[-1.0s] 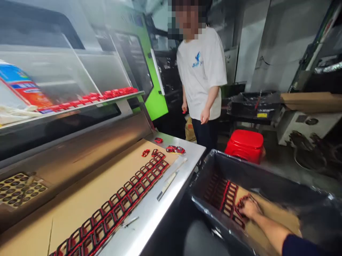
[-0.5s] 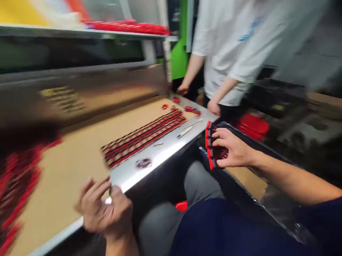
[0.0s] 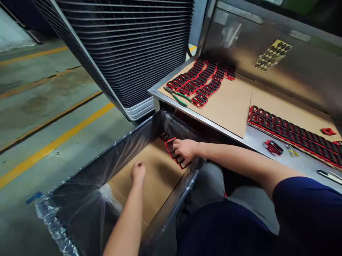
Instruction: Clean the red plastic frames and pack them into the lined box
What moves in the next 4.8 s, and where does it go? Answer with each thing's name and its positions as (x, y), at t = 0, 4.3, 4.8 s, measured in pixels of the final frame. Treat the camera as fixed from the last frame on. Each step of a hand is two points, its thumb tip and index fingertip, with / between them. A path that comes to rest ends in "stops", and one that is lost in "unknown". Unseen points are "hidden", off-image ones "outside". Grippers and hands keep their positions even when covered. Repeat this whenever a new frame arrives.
bunch of red and black plastic frames: hidden (264, 231) (273, 253)
right hand: (184, 164)/(178, 156) (258, 226)/(258, 223) (268, 244)/(264, 242)

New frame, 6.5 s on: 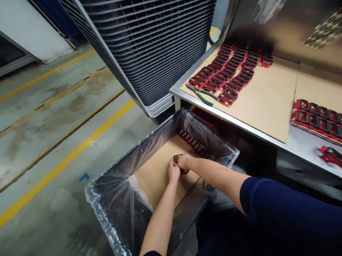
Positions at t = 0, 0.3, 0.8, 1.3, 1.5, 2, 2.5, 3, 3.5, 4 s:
bunch of red and black plastic frames: (180, 163) (179, 163) (183, 164) (194, 168) (200, 165) (202, 164) (201, 162) (191, 158) (188, 153) (173, 143)
left hand: (177, 161)/(174, 160) (180, 170)/(176, 163) (186, 175)/(183, 169) (194, 173)/(192, 168) (200, 173)/(199, 167) (202, 166)/(199, 162) (200, 171)/(198, 165) (195, 163)/(192, 159) (189, 157)/(187, 153) (177, 152)/(175, 148)
right hand: (182, 170)/(181, 166) (181, 170)/(181, 167) (191, 159)/(189, 156) (285, 192)/(283, 193) (289, 200)/(286, 201) (283, 197)/(282, 199) (281, 195)/(280, 198) stops

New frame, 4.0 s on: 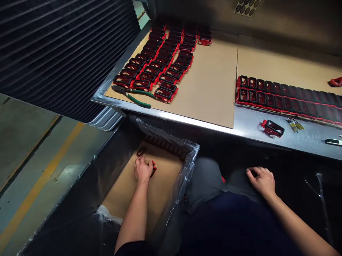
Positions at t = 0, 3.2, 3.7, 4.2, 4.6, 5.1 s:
pair of red and black plastic frames: (151, 167) hidden hidden hidden (147, 147) (147, 147)
bunch of red and black plastic frames: hidden hidden hidden (157, 169) (163, 161) (164, 161)

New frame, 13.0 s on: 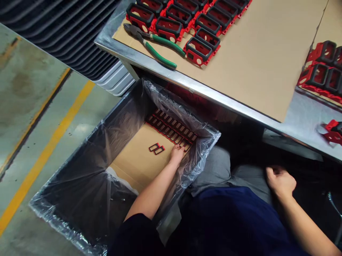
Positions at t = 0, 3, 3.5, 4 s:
bunch of red and black plastic frames: hidden (276, 185) (309, 210) (273, 201)
right hand: (268, 168)/(268, 172) (273, 178)/(272, 178) (306, 206)/(306, 207) (289, 252)/(271, 209)

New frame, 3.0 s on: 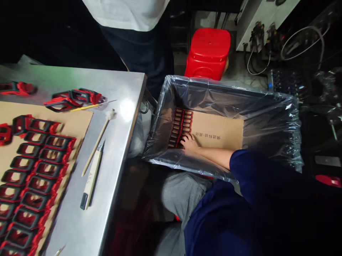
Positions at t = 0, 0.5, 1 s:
bunch of red and black plastic frames: (185, 141) (193, 133) hidden
right hand: (179, 148)/(180, 143) (191, 136)/(192, 133) unknown

